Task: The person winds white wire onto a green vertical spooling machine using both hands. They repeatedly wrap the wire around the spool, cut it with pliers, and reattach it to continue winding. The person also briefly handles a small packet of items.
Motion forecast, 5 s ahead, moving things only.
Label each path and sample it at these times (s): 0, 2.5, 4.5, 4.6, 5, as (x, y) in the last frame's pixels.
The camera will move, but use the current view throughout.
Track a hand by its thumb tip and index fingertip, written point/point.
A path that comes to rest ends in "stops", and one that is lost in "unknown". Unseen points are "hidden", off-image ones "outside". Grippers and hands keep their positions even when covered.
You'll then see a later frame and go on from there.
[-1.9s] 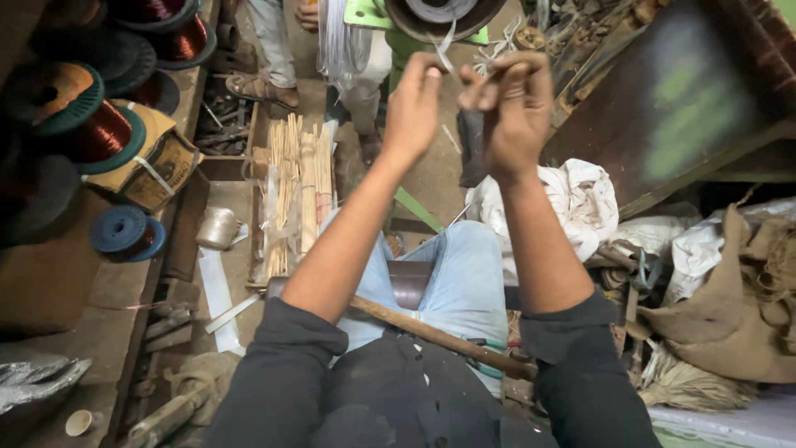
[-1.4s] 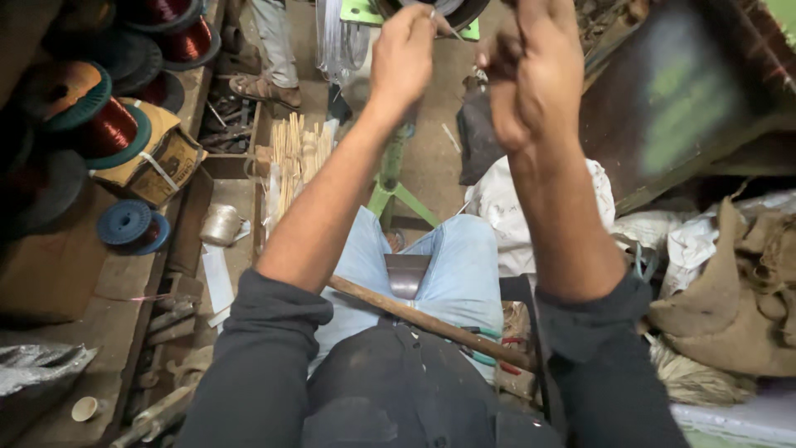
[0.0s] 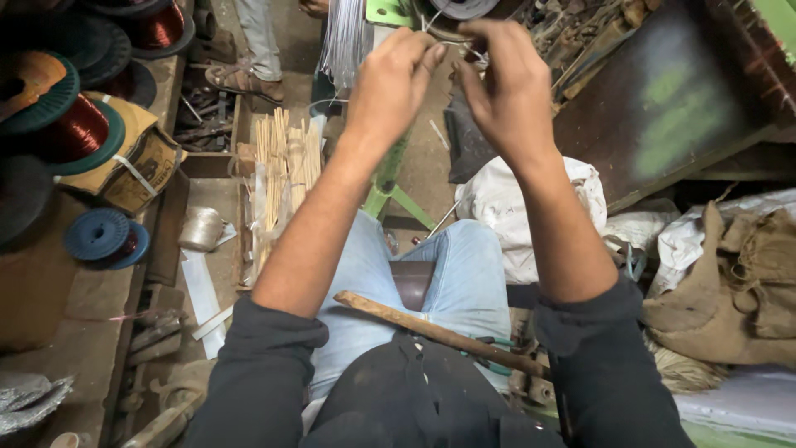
white binding cord: (448, 44) (405, 41) (435, 111) (435, 111) (417, 46)
left hand: (441, 48)/(435, 45) (425, 60)/(418, 55) unknown
right hand: (468, 59)/(477, 33) (497, 55)/(501, 53) (431, 219)/(451, 223) (446, 232)/(458, 234) (514, 98)/(486, 97)

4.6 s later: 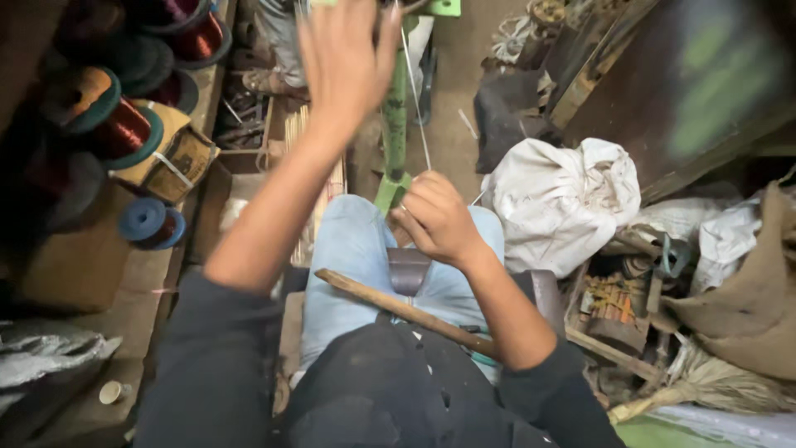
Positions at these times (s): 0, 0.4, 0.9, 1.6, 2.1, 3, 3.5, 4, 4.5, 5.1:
white binding cord: (415, 100) (396, 38) (417, 26) (324, 48) (423, 48) (417, 74) (414, 85) (456, 36) (429, 35) (398, 34)
left hand: (385, 7)/(367, 5) (392, 98)/(372, 94) (374, 42)/(368, 42) (199, 47)/(205, 78) (374, 82)/(367, 75) (402, 105)/(403, 107) (358, 131)/(353, 116) (26, 111)/outside (89, 97)/(82, 71) (384, 44)/(355, 15)
right hand: (399, 216)/(414, 219) (433, 74)/(420, 77) outside (400, 6)/outside (394, 22)/(409, 31) outside (423, 77)/(420, 67) (481, 255)/(479, 247) (398, 238)/(405, 212) (423, 200)/(429, 181)

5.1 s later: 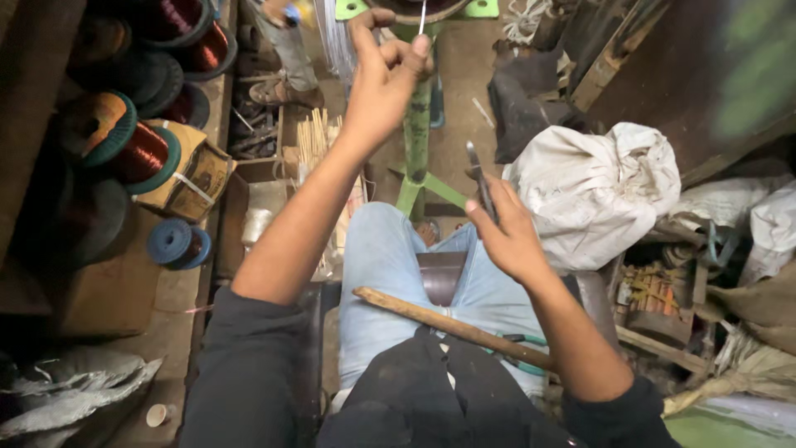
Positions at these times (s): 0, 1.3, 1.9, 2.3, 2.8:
white binding cord: (423, 19) (402, 34) (454, 172) (480, 243) (470, 233)
dark metal pliers: (481, 184) (428, 44) (478, 333) (481, 326) (485, 317)
round motor housing with white coil: (417, 6) (417, 6) (417, 6) (417, 6) outside
left hand: (430, 41)/(394, 10) (389, 76)/(393, 57) (331, 189)/(328, 194) (483, 258)/(479, 248) (411, 32)/outside
right hand: (473, 205)/(476, 183) (412, 53)/(407, 77) (482, 343)/(479, 318) (492, 252)/(482, 238) (486, 252)/(479, 254)

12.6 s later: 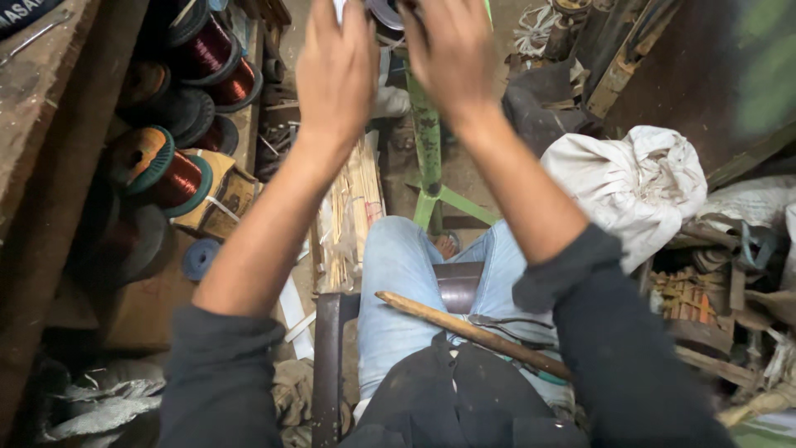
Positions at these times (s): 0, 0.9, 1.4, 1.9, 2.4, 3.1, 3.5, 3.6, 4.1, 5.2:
white binding cord: hidden (403, 114) (431, 103) (425, 121) (412, 68) (383, 53) (388, 52) (332, 85) (406, 69) hidden
left hand: (368, 29)/(359, 12) (378, 15)/(367, 13) unknown
right hand: (407, 16)/(417, 2) (417, 220)/(422, 208) (419, 200)/(430, 198) (397, 216)/(408, 213) (444, 125)/(430, 126) outside (456, 9)/(453, 14) (441, 32)/(447, 26) (434, 25)/(414, 31) (531, 355)/(529, 336)

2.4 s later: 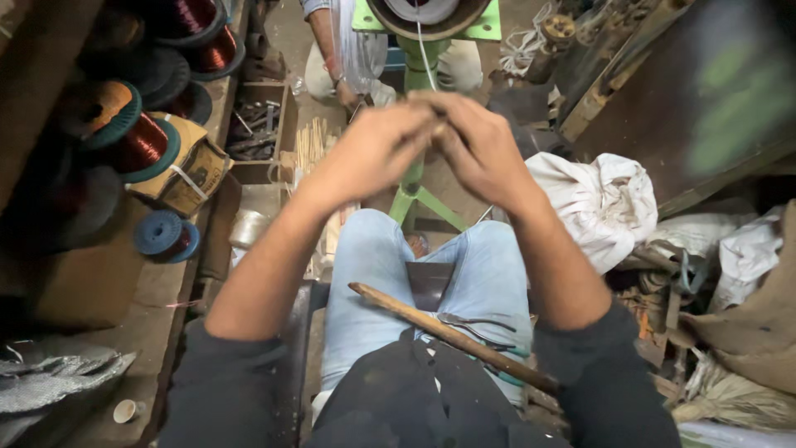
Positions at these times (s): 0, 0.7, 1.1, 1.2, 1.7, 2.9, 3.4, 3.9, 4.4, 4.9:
white binding cord: (425, 60) (392, 43) (395, 43) (338, 65) (414, 61) hidden hidden hidden (397, 57) (389, 52)
dark metal pliers: (473, 327) (473, 327) (473, 327) (473, 327) (473, 327) (468, 331) (460, 323) (494, 202) (502, 134) (428, 73)
left hand: (421, 130)/(424, 122) (344, 72)/(346, 81) (286, 107)/(294, 118) (263, 93)/(276, 105) (410, 95)/(410, 100) unknown
right hand: (452, 121)/(434, 121) outside (476, 10)/(472, 15) (458, 30)/(463, 26) (448, 23)/(427, 25) (495, 357)/(495, 339) (468, 319)/(479, 320) (491, 233)/(473, 223) (487, 150)/(475, 157) (430, 82)/(410, 94)

